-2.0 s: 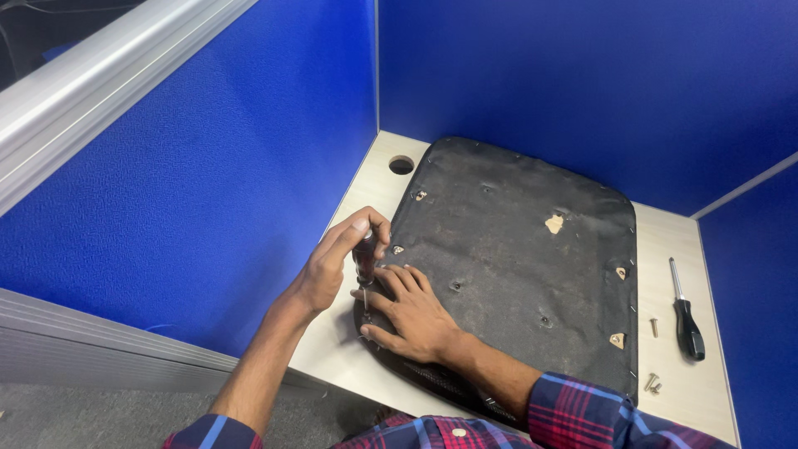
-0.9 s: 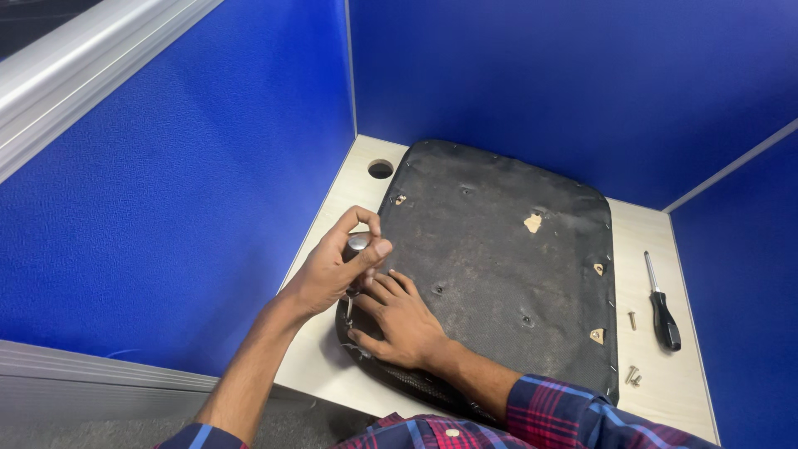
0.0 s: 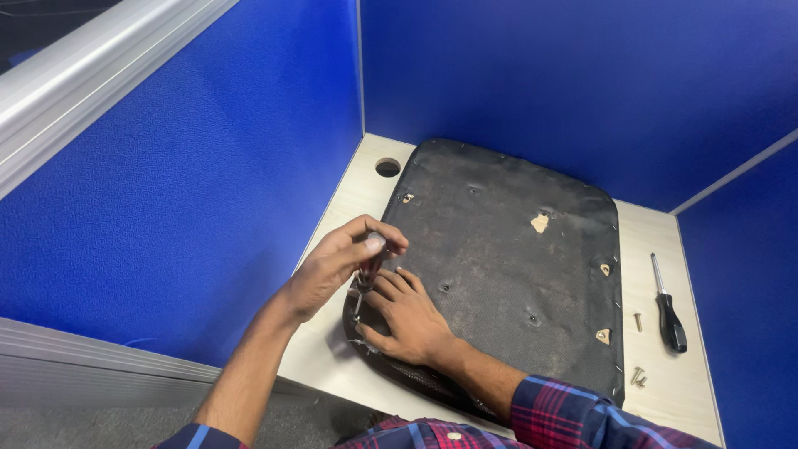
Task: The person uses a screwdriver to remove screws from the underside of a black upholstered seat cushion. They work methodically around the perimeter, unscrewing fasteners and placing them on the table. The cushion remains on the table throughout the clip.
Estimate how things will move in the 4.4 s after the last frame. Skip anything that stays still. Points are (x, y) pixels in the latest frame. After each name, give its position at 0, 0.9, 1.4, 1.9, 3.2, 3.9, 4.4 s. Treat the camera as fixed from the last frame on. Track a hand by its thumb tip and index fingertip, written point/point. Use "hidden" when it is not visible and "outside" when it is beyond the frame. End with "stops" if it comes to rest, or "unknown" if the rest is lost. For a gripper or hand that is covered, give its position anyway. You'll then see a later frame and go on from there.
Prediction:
red and black screwdriver with silver cap: (368, 274) (343, 275) (354, 280) (357, 281) (358, 270) (358, 282) (357, 283)
left hand: (377, 246)/(390, 247) (373, 251)/(369, 245) (370, 263)/(362, 262) (359, 257)/(372, 269) (356, 234)/(383, 243) (360, 249)/(378, 272) (375, 253)/(371, 255)
right hand: (359, 329)/(362, 289) (360, 327)/(357, 288) (360, 329)/(361, 293) (362, 328)/(362, 293) (359, 329)/(361, 291) (359, 329)/(359, 295) (351, 328)/(361, 310)

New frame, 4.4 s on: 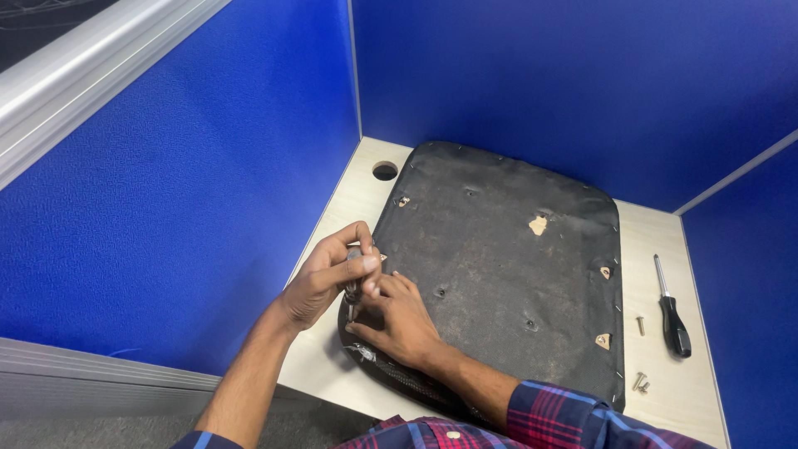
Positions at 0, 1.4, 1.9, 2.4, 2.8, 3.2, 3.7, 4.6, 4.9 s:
left hand: (371, 257)/(367, 259) (370, 260)/(372, 251) (363, 250)/(381, 259) (361, 239)/(376, 265) (368, 256)/(385, 267) (374, 269)/(378, 266) (364, 245)/(391, 266) (375, 243)/(386, 268) (382, 254)/(383, 266)

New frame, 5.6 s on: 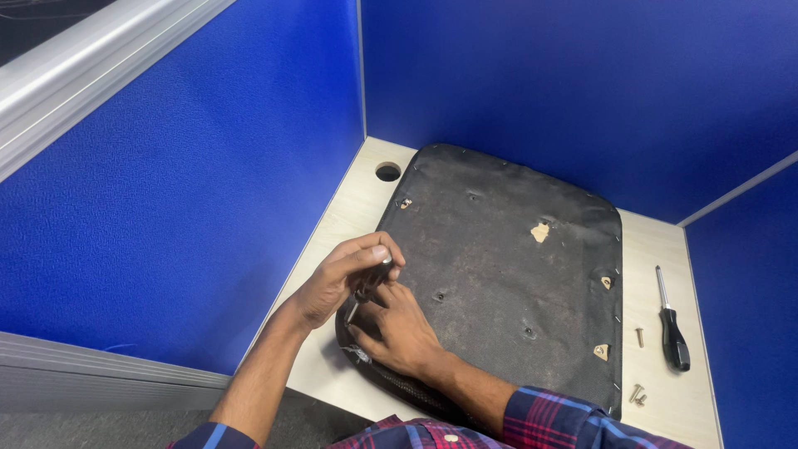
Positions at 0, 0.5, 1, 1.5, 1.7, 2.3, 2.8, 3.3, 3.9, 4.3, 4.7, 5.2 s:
red and black screwdriver with silver cap: (367, 286) (363, 288) (365, 288) (353, 298) (358, 297) (352, 307) (352, 290) (347, 280) (358, 282) (350, 284) (351, 283) (359, 279)
left hand: (382, 252)/(397, 269) (385, 256)/(395, 268) (368, 266)/(393, 263) (368, 325)/(372, 291) (354, 336)/(357, 315) (343, 330)/(341, 317) (363, 316)/(361, 248) (363, 230)/(392, 240) (364, 258)/(387, 258) (362, 247)/(376, 256) (354, 257)/(373, 264) (359, 242)/(391, 254)
right hand: (353, 334)/(358, 320) (351, 333)/(355, 322) (391, 252)/(381, 248) (349, 280)/(370, 266) (354, 281)/(377, 271) (370, 309)/(345, 308) (351, 314)/(338, 278) (362, 304)/(361, 286) (357, 334)/(362, 317) (357, 331)/(359, 315) (357, 329)/(361, 317) (350, 333)/(360, 322)

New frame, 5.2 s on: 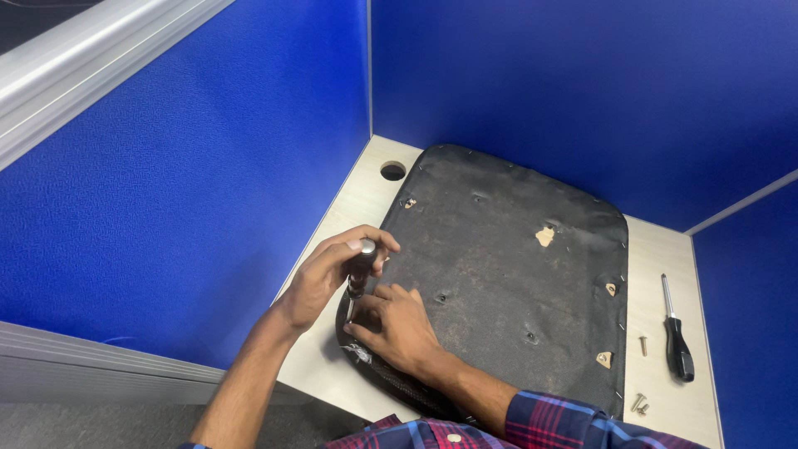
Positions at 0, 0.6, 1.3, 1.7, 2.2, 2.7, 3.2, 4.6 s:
left hand: (359, 241)/(391, 254) (367, 242)/(387, 259) (366, 240)/(384, 264) (366, 249)/(378, 271) (367, 238)/(379, 271) (376, 270)/(376, 266) (363, 242)/(390, 264) (370, 269)/(380, 263)

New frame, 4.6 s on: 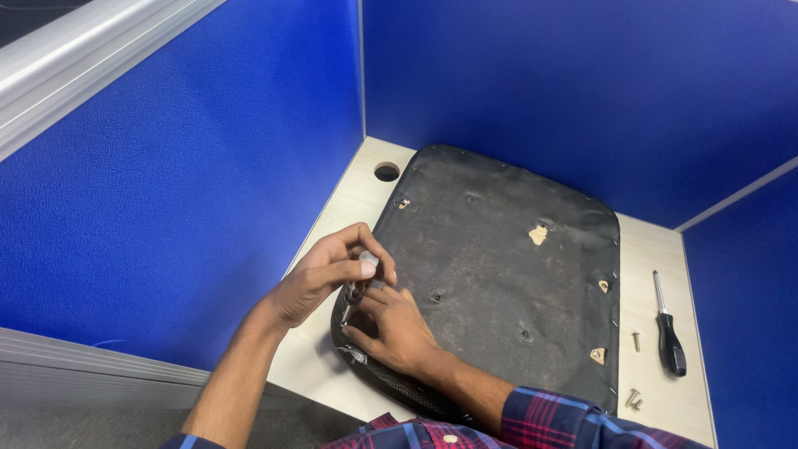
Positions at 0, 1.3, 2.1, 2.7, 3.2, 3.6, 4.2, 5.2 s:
left hand: (366, 269)/(376, 263) (359, 241)/(399, 259) (367, 260)/(377, 256) (365, 263)/(375, 260) (381, 276)/(361, 262) (352, 247)/(376, 270) (374, 264)/(372, 265) (350, 338)/(355, 317)
right hand: (347, 333)/(352, 315) (353, 330)/(357, 320) (352, 333)/(355, 318) (358, 338)/(357, 299) (344, 334)/(360, 301) (348, 335)/(353, 303) (353, 336)/(360, 321) (356, 287)/(360, 268)

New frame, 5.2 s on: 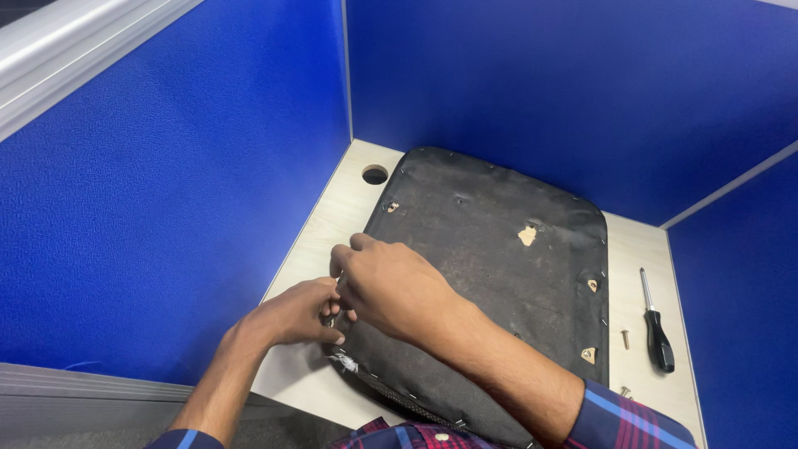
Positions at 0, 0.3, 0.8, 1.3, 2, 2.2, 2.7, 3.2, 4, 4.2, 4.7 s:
red and black screwdriver with silver cap: (339, 291) (320, 310) (327, 317) (327, 300) (326, 289) (326, 272) (338, 276) (337, 284) (342, 284) (342, 282) (351, 294)
left hand: (339, 342)/(343, 322) (331, 343)/(330, 321) (347, 337)/(331, 329) (349, 330)/(333, 318) (343, 336)/(334, 316) (324, 268)/(334, 248) (346, 240)/(371, 225) (348, 240)/(364, 255) (355, 238)/(369, 268) (343, 237)/(368, 268) (373, 268)/(379, 266)
right hand: (343, 291)/(348, 271) (316, 327)/(299, 310) (318, 284)/(311, 261) (339, 310)/(305, 288) (324, 290)/(321, 258) (321, 291)/(326, 266) (336, 340)/(335, 319) (337, 336)/(351, 319) (340, 337)/(345, 322) (338, 339)/(346, 325) (337, 336)/(342, 317)

